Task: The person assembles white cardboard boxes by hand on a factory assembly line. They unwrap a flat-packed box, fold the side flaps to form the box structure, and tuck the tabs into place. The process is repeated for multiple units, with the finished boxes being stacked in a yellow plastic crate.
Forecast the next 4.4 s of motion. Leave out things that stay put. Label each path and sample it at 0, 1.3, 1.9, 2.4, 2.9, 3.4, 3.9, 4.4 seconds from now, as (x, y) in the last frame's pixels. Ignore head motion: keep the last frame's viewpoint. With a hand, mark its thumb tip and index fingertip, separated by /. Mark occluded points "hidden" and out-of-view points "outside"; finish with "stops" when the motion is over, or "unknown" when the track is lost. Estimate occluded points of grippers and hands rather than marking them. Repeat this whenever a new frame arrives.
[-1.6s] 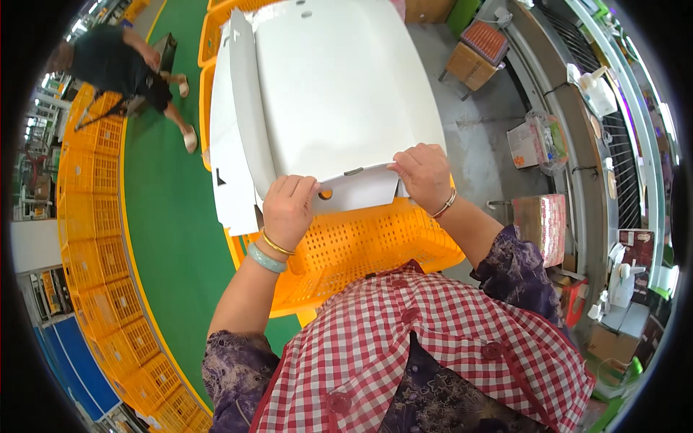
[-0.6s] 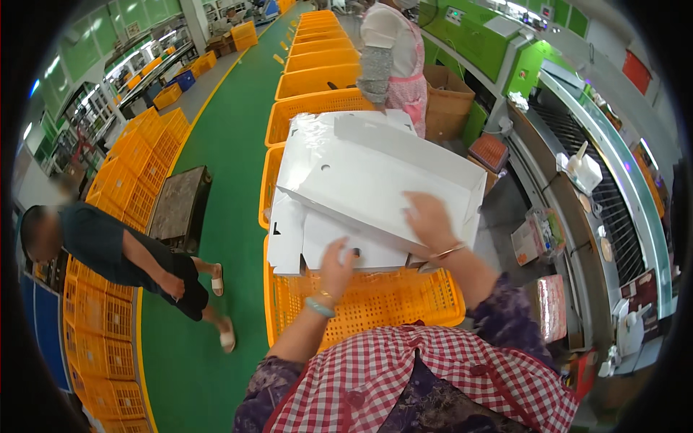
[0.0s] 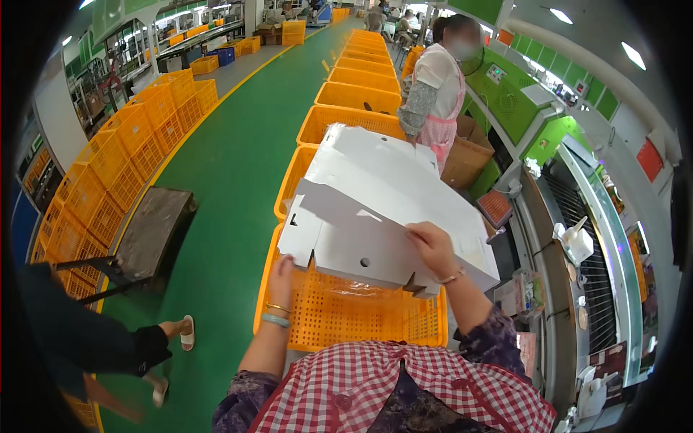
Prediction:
white cardboard box: (398, 197) (413, 177) (390, 265) (385, 271) (385, 266) (388, 245) (392, 242) (398, 236)
left hand: (290, 262)/(292, 256) (304, 64)/(324, 68) (339, 284)/(336, 278) (300, 325)/(320, 316) (311, 313)/(325, 308) (351, 282)/(353, 279) (349, 269)/(351, 266) (359, 266)/(360, 264)
right hand: (411, 236)/(406, 231) (550, 200)/(537, 197) (440, 312)/(453, 307) (444, 340)/(435, 331) (417, 333)/(415, 329) (411, 301)/(412, 299) (429, 282)/(429, 280) (416, 279)/(417, 279)

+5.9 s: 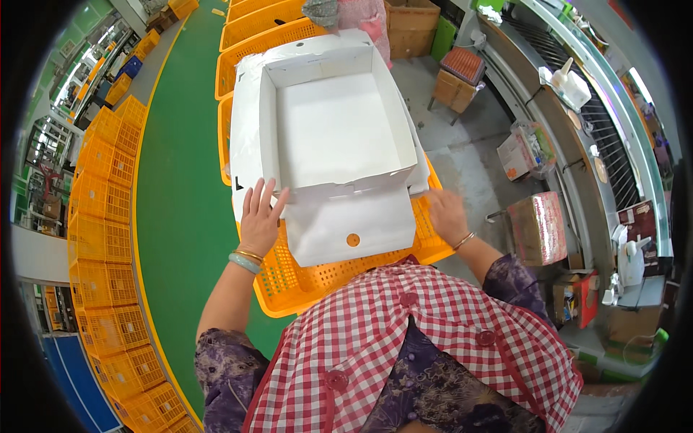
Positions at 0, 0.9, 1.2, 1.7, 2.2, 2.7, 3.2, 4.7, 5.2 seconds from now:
white cardboard box: (336, 135) (328, 88) (316, 56) (331, 77) (330, 77) (327, 76) (333, 73) (337, 92) (306, 133)
left hand: (271, 210)/(286, 189) (196, 103)/(207, 96) (184, 47)/(193, 56) (227, 35)/(222, 27) (254, 40)/(244, 24) (285, 48)/(265, 19) (242, 32)/(232, 12) (230, 38)/(210, 76) (271, 233)/(250, 237)
right hand: (430, 207)/(425, 191) (455, 46)/(460, 39) outside/(430, 2) (420, 28)/outside (372, 52)/(372, 11) (361, 24)/outside outside (379, 30)/(411, 32) (365, 206)/(373, 198)

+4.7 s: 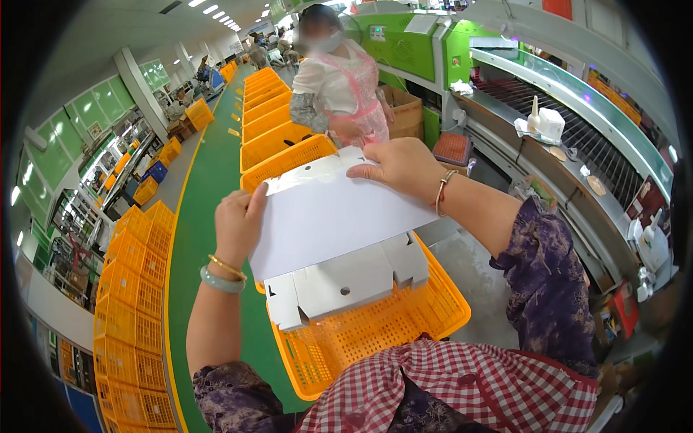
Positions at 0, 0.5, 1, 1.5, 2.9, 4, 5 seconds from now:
white cardboard box: (341, 216) (324, 248) (282, 274) (307, 248) (296, 266) (297, 267) (306, 268)
left hand: (264, 188)/(253, 212) (305, 323)/(289, 326) (302, 352)/(300, 348) (313, 325)/(310, 320) (313, 349)/(309, 343) (314, 356)/(313, 347) (324, 354)/(321, 348)
right hand: (354, 176)/(378, 167) (374, 296)/(378, 290) (349, 320)/(348, 317) (369, 297)/(366, 296) (371, 306)/(367, 303) (375, 308)/(369, 303) (386, 298)/(382, 293)

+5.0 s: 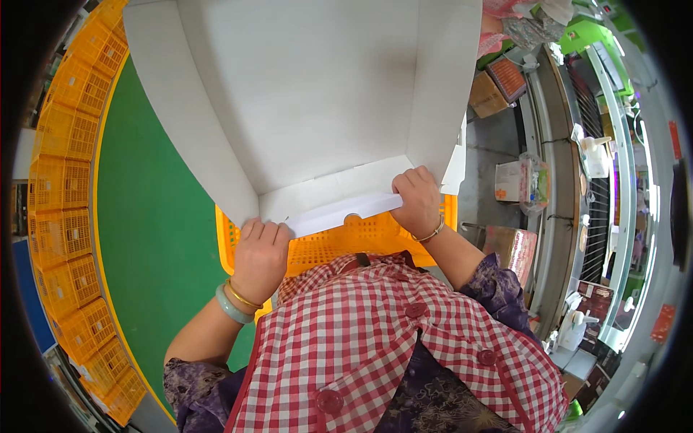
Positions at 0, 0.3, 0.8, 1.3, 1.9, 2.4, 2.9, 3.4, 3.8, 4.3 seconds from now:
white cardboard box: (312, 97) (320, 109) (329, 118) (348, 123) (360, 88) (334, 30) (289, 100) (302, 99) (293, 100) (285, 100)
left hand: (282, 241)/(283, 231) (289, 243)/(289, 233) (293, 241)/(295, 234) (299, 238)/(301, 235) (303, 228)/(303, 226) (236, 235)/(238, 223) (238, 202)/(234, 204) (253, 197)/(245, 198) (317, 189)/(310, 177) (362, 170)/(358, 162)
right hand: (396, 196)/(397, 189) (408, 208)/(412, 198) (414, 205)/(421, 197) (428, 212)/(434, 202) (435, 207)/(434, 203) (419, 207)/(417, 203) (357, 163)/(361, 155) (363, 171)/(378, 159) (349, 175)/(364, 163) (359, 174)/(371, 146)

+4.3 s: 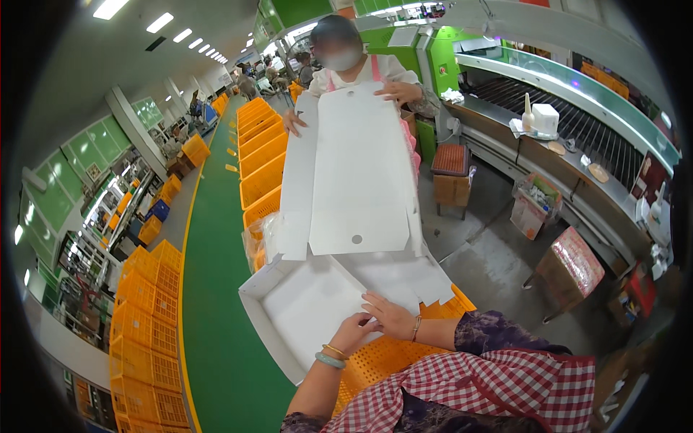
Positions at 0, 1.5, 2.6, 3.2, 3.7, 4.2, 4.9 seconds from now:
white cardboard box: (305, 311) (315, 322) (319, 346) (311, 328) (301, 315) (281, 327) (285, 319)
left hand: (375, 323)/(374, 321) (384, 363)/(376, 359) (384, 389)/(384, 373) (372, 382)/(374, 369) (370, 367)/(370, 358) (351, 360)/(343, 358) (347, 357)/(344, 353)
right hand: (374, 327)/(365, 308) (393, 357)/(394, 350) (412, 371)/(403, 366) (401, 367)/(397, 363) (387, 360)/(387, 355) (353, 356)/(354, 351) (354, 351)/(359, 344)

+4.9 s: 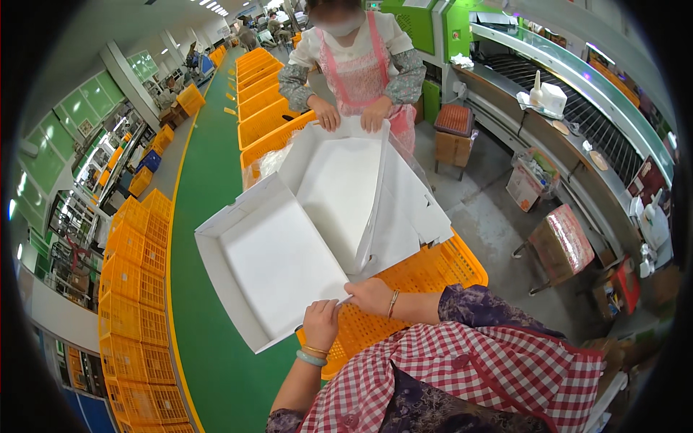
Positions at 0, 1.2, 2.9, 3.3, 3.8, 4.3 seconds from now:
white cardboard box: (273, 262) (274, 255) (286, 250) stops
left hand: (339, 307)/(336, 303) (321, 307)/(317, 310) (289, 330)/(285, 330) (291, 332)/(287, 332) (297, 330)/(294, 327) (301, 330)/(297, 328)

